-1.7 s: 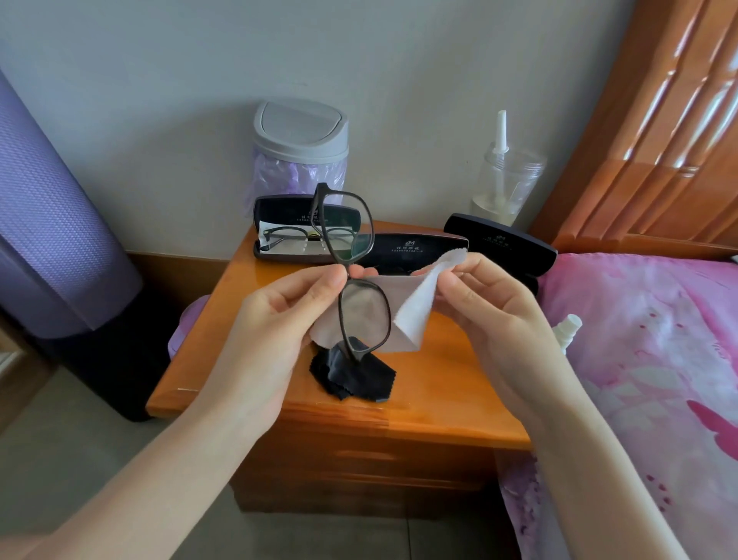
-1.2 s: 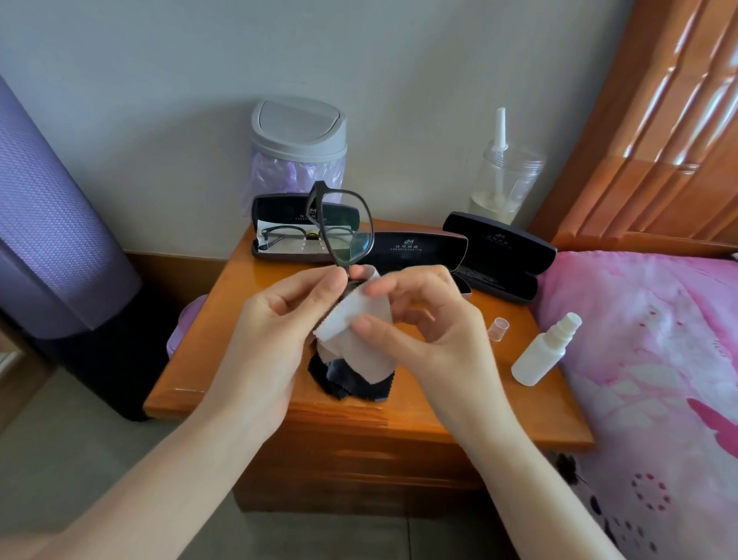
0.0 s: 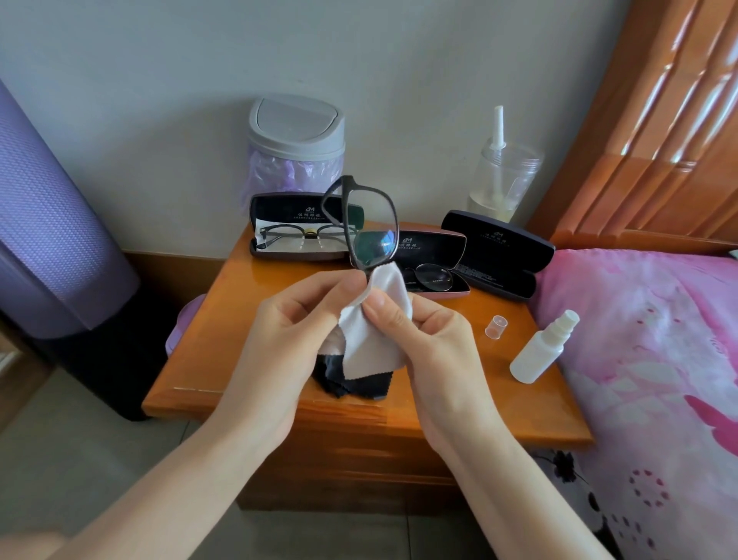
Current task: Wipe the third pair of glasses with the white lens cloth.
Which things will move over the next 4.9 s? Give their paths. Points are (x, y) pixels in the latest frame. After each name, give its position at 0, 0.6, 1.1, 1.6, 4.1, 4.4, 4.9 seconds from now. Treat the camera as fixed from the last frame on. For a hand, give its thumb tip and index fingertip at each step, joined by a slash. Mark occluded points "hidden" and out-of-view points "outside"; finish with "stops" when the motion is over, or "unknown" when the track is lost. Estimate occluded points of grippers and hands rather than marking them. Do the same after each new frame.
black-framed glasses: (368, 274) (369, 275) (334, 260) (362, 277) (353, 278) (329, 262) (370, 287)
white lens cloth: (372, 323) (379, 322) (358, 339) (377, 335) (365, 344) (359, 343) (380, 343)
left hand: (356, 281)/(384, 277) (361, 285)/(387, 286) (323, 264)/(362, 247) (353, 283)/(389, 282) (344, 282)/(384, 277) (317, 264)/(352, 255) (361, 291)/(392, 281)
right hand: (374, 298)/(348, 307) (386, 301)/(362, 305) (350, 336)/(337, 333) (353, 311)/(345, 322) (354, 327)/(339, 334) (338, 340)/(336, 351) (348, 325)/(346, 329)

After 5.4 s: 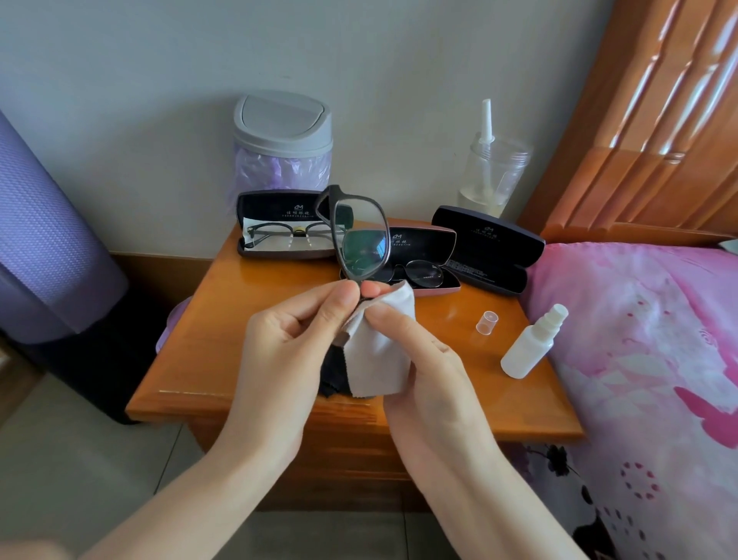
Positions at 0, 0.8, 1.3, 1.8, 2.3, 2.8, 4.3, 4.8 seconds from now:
black-framed glasses: (360, 288) (307, 259) (334, 273) (358, 287) (314, 261) (353, 289) (344, 286) (303, 264)
white lens cloth: (378, 341) (358, 339) (348, 345) (372, 340) (351, 343) (369, 337) (378, 333) (352, 344)
left hand: (351, 286)/(381, 276) (301, 260)/(336, 252) (321, 277)/(364, 271) (349, 301)/(392, 294) (305, 265)/(340, 257) (349, 292)/(377, 321) (331, 286)/(364, 279) (291, 266)/(324, 254)
right hand: (369, 314)/(349, 305) (353, 325)/(333, 330) (331, 330)/(317, 335) (364, 313)/(339, 319) (335, 346)/(326, 346) (344, 317)/(336, 327) (372, 311)/(353, 318) (356, 327)/(335, 340)

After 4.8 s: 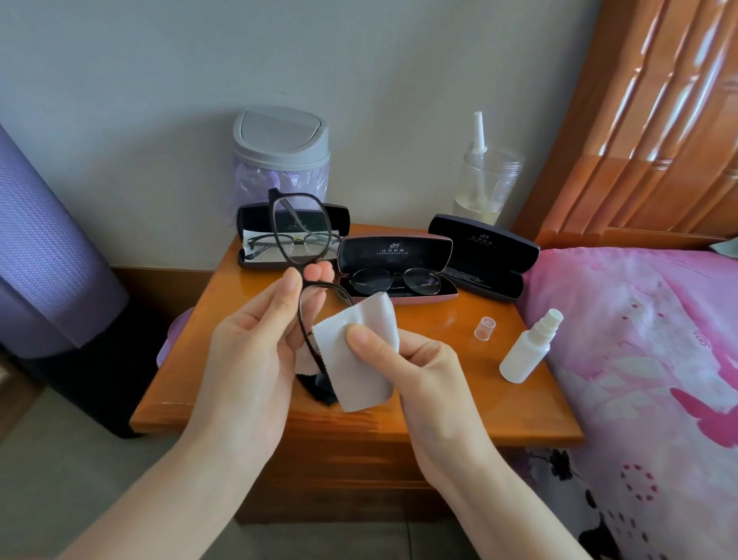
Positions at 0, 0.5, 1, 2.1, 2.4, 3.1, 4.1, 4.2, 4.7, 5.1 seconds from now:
black-framed glasses: (303, 275) (313, 277) (334, 288) (348, 306) (353, 309) (356, 311) (353, 306) (358, 311) (354, 307) (365, 322)
white lens cloth: (353, 352) (340, 362) (412, 298) (415, 309) (413, 320) (383, 341) (372, 336) (376, 338) (398, 327) (410, 310)
left hand: (292, 277)/(324, 265) (300, 284)/(329, 273) (326, 287)/(363, 285) (340, 305)/(376, 303) (346, 307)/(384, 311) (347, 312)/(385, 312) (344, 308)/(376, 306) (348, 312)/(384, 311) (344, 309)/(379, 305) (363, 315)/(387, 319)
right hand: (356, 336)/(336, 348) (325, 358)/(316, 360) (426, 296)/(405, 285) (429, 306)/(435, 309) (422, 311)/(422, 303) (408, 308)/(396, 304) (402, 319)/(384, 308) (393, 323)/(383, 313) (431, 298)/(412, 302) (449, 272)/(414, 268)

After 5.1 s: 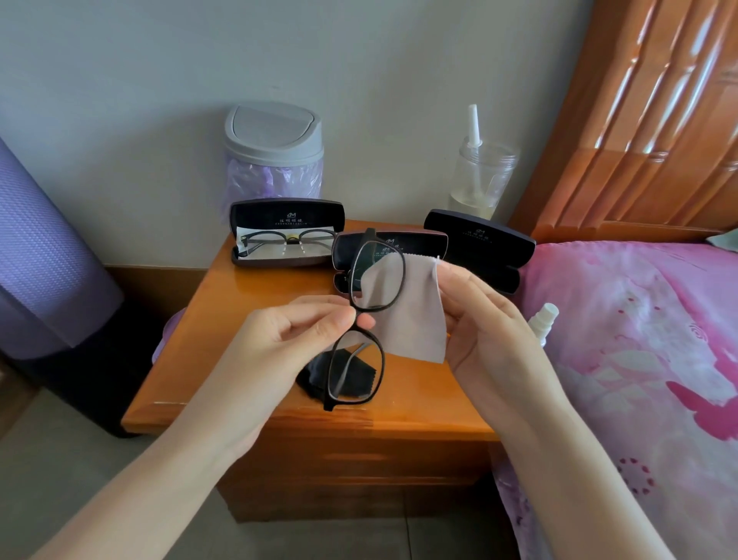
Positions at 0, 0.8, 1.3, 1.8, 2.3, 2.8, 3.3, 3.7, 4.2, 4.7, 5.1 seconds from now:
black-framed glasses: (357, 318) (368, 322) (371, 318) (375, 320) (390, 328) (380, 327) (385, 330) (369, 322) (398, 315) (401, 319) (380, 318)
white lens cloth: (404, 306) (386, 306) (394, 307) (390, 302) (402, 296) (379, 302) (389, 306) (377, 306) (401, 298) (414, 295) (397, 297)
left hand: (354, 311)/(379, 315) (368, 318)/(389, 314) (375, 322)/(388, 309) (373, 314)/(387, 320) (391, 331)/(413, 312) (377, 323)/(373, 299) (400, 338)/(389, 325) (373, 318)/(366, 318) (346, 295)/(346, 281) (372, 312)/(370, 303) (376, 321)/(392, 300)
right hand: (442, 267)/(408, 263) (380, 302)/(354, 297) (385, 296)/(365, 290) (394, 291)/(369, 287) (389, 291)/(384, 276) (381, 290)/(356, 279) (381, 305)/(368, 290) (380, 300)/(352, 290) (407, 290)/(392, 276) (411, 287)/(402, 276) (407, 289)/(381, 277)

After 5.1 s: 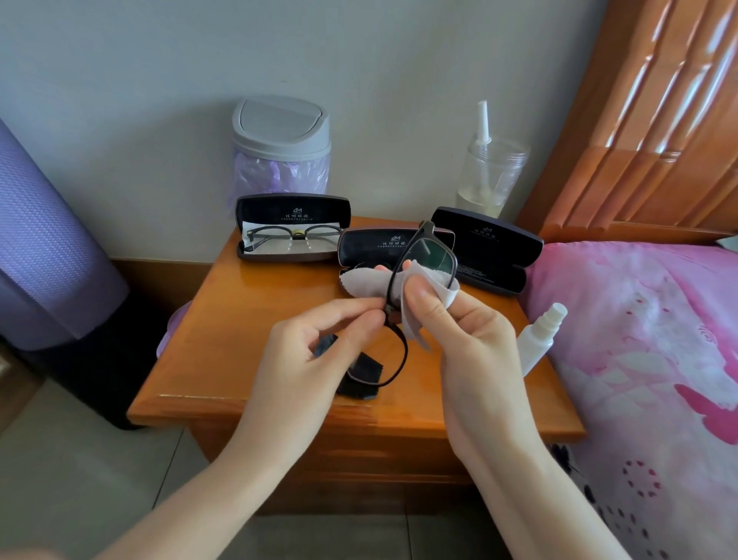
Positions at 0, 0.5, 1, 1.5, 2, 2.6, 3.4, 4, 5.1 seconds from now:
black-framed glasses: (389, 315) (395, 324) (398, 328) (402, 331) (386, 323) (398, 329) (387, 322) (376, 315) (374, 314)
white lens cloth: (406, 294) (402, 295) (420, 278) (421, 277) (399, 300) (419, 276) (408, 285) (401, 307) (403, 310)
left hand: (385, 318)/(401, 297) (395, 328)/(414, 313) (396, 332)/(418, 328) (398, 332)/(413, 327) (381, 317)/(399, 308) (400, 332)/(417, 335) (385, 320)/(402, 322) (370, 312)/(382, 297) (368, 313)/(377, 298)
right hand: (416, 286)/(389, 273) (410, 292)/(386, 285) (435, 259)/(407, 256) (427, 262)/(401, 263) (391, 309)/(373, 292) (431, 258)/(402, 262) (411, 273)/(388, 273) (390, 307)/(375, 301) (389, 307)/(377, 309)

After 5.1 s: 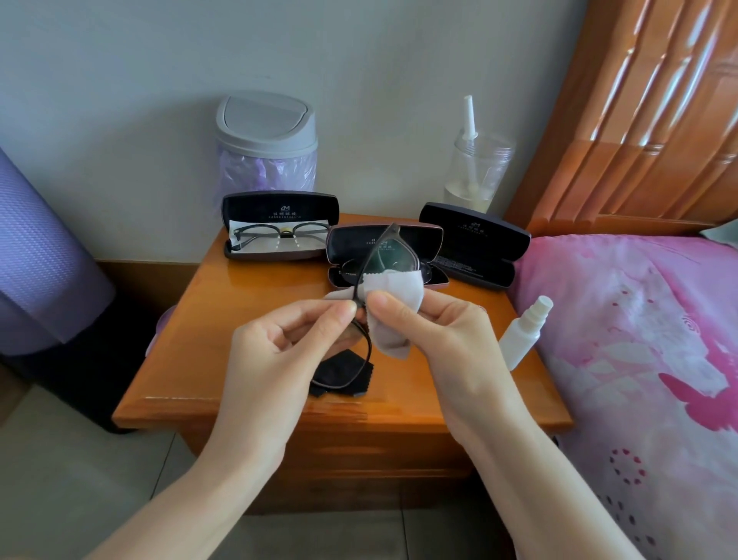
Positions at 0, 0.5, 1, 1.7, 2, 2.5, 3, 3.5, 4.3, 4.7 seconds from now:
black-framed glasses: (360, 311) (366, 311) (372, 318) (365, 314) (369, 317) (373, 318) (375, 322) (371, 321) (368, 318) (352, 302)
white lens cloth: (389, 306) (411, 303) (413, 273) (386, 308) (377, 286) (397, 271) (404, 274) (401, 273) (403, 276) (396, 291)
left hand: (353, 309)/(361, 294) (363, 309)/(377, 307) (371, 314)/(390, 325) (364, 315)/(379, 305) (367, 319)/(382, 312) (370, 321)/(388, 323) (374, 324)/(389, 328) (368, 321)/(383, 326) (365, 317)/(384, 321) (351, 301)/(368, 297)
right hand: (374, 303)/(363, 306) (398, 300)/(390, 296) (415, 256)/(398, 285) (371, 301)/(356, 295) (384, 269)/(361, 274) (417, 254)/(389, 267) (406, 262)/(388, 261) (417, 250)/(393, 279) (433, 255)/(402, 290) (399, 278)/(388, 334)

